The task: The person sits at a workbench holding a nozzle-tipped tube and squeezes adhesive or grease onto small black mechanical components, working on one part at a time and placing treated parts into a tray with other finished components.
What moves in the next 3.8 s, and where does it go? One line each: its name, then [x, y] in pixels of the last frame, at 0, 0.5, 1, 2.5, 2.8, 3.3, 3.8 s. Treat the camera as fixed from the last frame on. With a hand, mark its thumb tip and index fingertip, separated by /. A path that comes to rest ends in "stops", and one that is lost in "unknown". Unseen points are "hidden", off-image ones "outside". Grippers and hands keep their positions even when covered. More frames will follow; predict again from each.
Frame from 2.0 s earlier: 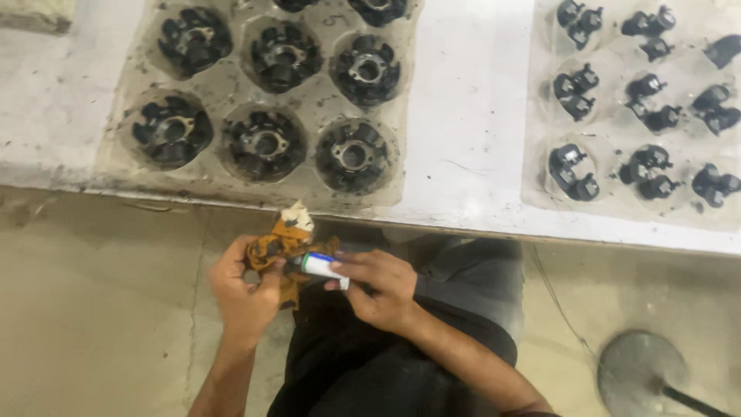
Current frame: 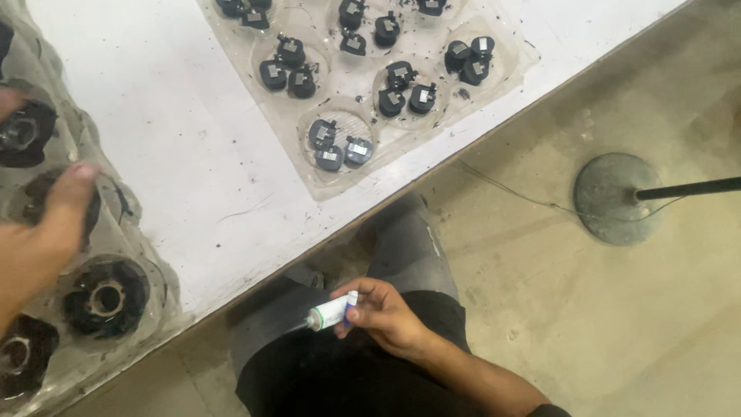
white adhesive tube with nozzle: [331, 312] [359, 287] [343, 296] [356, 320] [355, 328] [358, 327] [363, 319]
small black coil component: [459, 54] [459, 54] [446, 65] [251, 326] [260, 327] [262, 323] [286, 324]
right hand: [350, 312]/[335, 297] [381, 286]/[363, 277] [362, 296]/[348, 285] [361, 330]/[375, 313] [361, 331]/[376, 323] [362, 334]/[379, 324] [372, 330]/[390, 312]

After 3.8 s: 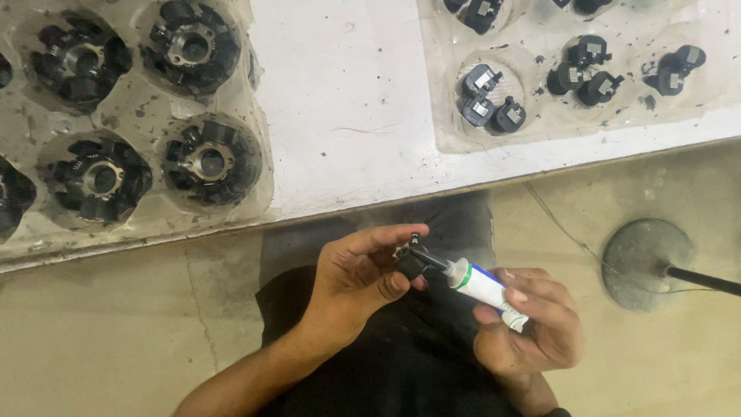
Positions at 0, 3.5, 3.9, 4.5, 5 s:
white adhesive tube with nozzle: [480, 286] [614, 282] [614, 277] [542, 299] [527, 308]
small black coil component: [410, 259] hidden hidden [659, 57] [659, 57]
small black coil component: [689, 58] hidden outside [494, 216] [455, 244]
right hand: [486, 301]/[518, 292] [626, 301]/[629, 286] [611, 290]/[634, 276] [525, 312]/[572, 308] [527, 323]/[564, 324]

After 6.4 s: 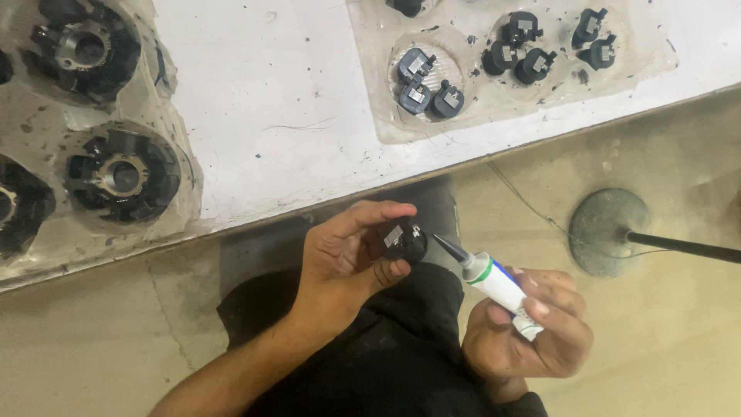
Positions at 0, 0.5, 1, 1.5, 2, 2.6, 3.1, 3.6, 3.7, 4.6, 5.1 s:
white adhesive tube with nozzle: [497, 285] [484, 279] [486, 281] [617, 283] [599, 267] [593, 264] [598, 270] [512, 273] [498, 282] [462, 310] [466, 304]
small black coil component: [404, 241] [411, 246] [408, 248] [542, 40] [583, 44] [621, 48] stops
small black coil component: [600, 53] [600, 53] [600, 53] [600, 53] hidden hidden hidden [429, 245] [411, 261] [378, 257] [382, 247]
left hand: [411, 265]/[408, 209] [405, 268]/[415, 223] [392, 260]/[420, 226] [546, 67]/[549, 14] [608, 66]/[596, 51] [598, 74]/[582, 52] [630, 70]/[625, 39] [438, 267]/[453, 212] [425, 286]/[428, 218] [380, 275]/[382, 227] [387, 270]/[384, 218]
right hand: [497, 307]/[536, 302] [486, 297]/[521, 295] [486, 296]/[525, 293] [627, 309]/[643, 294] [611, 289]/[625, 282] [604, 283]/[626, 276] [613, 287]/[626, 277] [511, 286]/[531, 272] [493, 299]/[525, 285] [460, 307]/[493, 318] [460, 306]/[494, 308]

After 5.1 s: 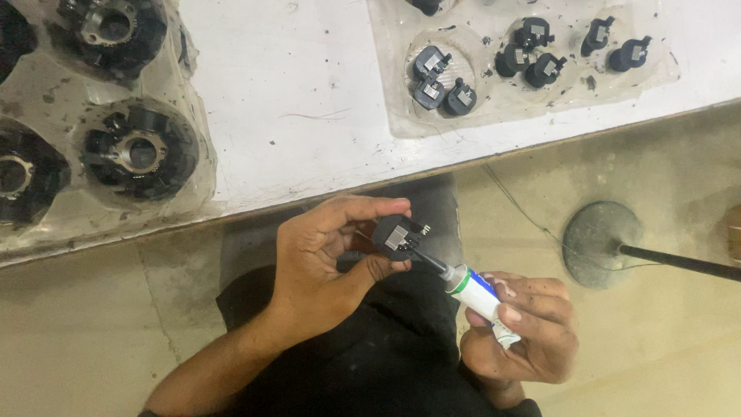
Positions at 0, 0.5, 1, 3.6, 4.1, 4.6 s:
white adhesive tube with nozzle: [477, 295] [480, 282] [482, 273] [601, 290] [588, 269] [568, 260]
small black coil component: [396, 236] [409, 234] [416, 244] [606, 69] stops
left hand: [401, 259]/[402, 206] [414, 260]/[415, 208] [409, 264]/[424, 221] unknown
right hand: [470, 297]/[505, 301] [479, 290]/[516, 291] [481, 283]/[518, 283] [613, 309]/[619, 296] [599, 286]/[607, 278] [575, 275]/[588, 259]

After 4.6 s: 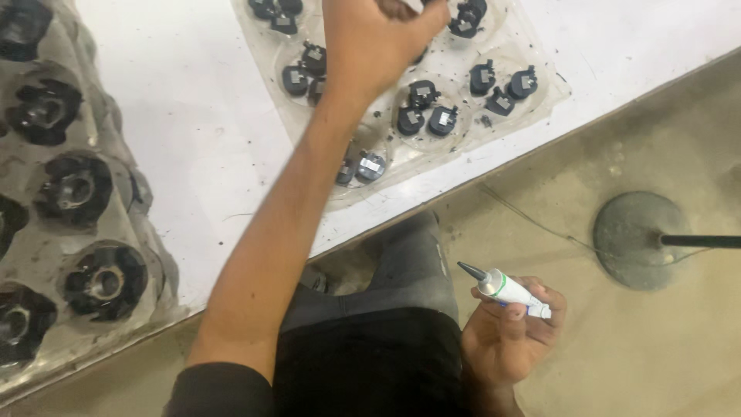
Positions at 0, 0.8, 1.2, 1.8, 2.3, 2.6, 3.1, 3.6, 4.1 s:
white adhesive tube with nozzle: [511, 293] [406, 351] [393, 378] [392, 380] [394, 381] [388, 376] [396, 367] [394, 358] [404, 379]
small black coil component: [403, 6] [303, 313] [295, 339] [302, 340] [305, 336] [307, 328] [331, 338] [330, 330] [317, 322]
left hand: [429, 30]/outside [324, 330]/[306, 289] [306, 354]/[290, 310] [312, 357]/[299, 310] [315, 356]/[302, 308] [321, 350]/[308, 299] [323, 359]/[337, 310] [320, 352]/[338, 306] [309, 342]/[325, 300]
right hand: [518, 307]/[532, 287] [404, 363]/[435, 358] [390, 391]/[424, 385] [389, 379]/[416, 392] [387, 399]/[416, 395] [386, 385]/[413, 388] [392, 370]/[427, 374] [388, 363]/[422, 369] [405, 387]/[440, 390]

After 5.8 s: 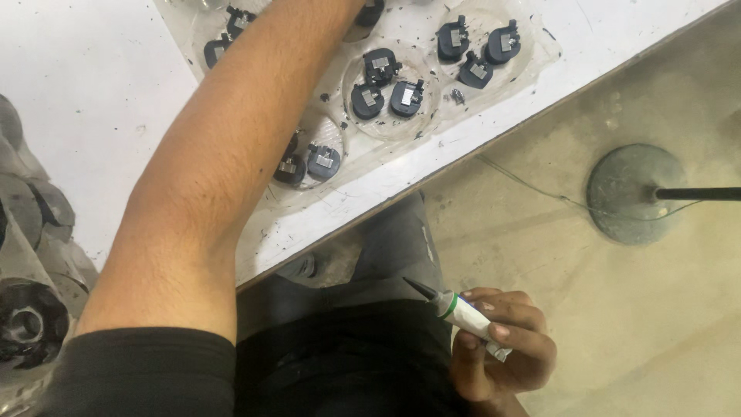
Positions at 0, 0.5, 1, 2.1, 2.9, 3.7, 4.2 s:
white adhesive tube with nozzle: [469, 317] [463, 306] [466, 300] [297, 410] [293, 416] [310, 404] [295, 403]
small black coil component: hidden hidden outside [169, 395] [186, 387] [219, 381] [223, 382]
right hand: [468, 325]/[497, 323] [464, 313]/[491, 309] [470, 311]/[497, 306] [306, 405]/outside [305, 413]/outside [315, 411]/[345, 414] [293, 407]/[324, 412]

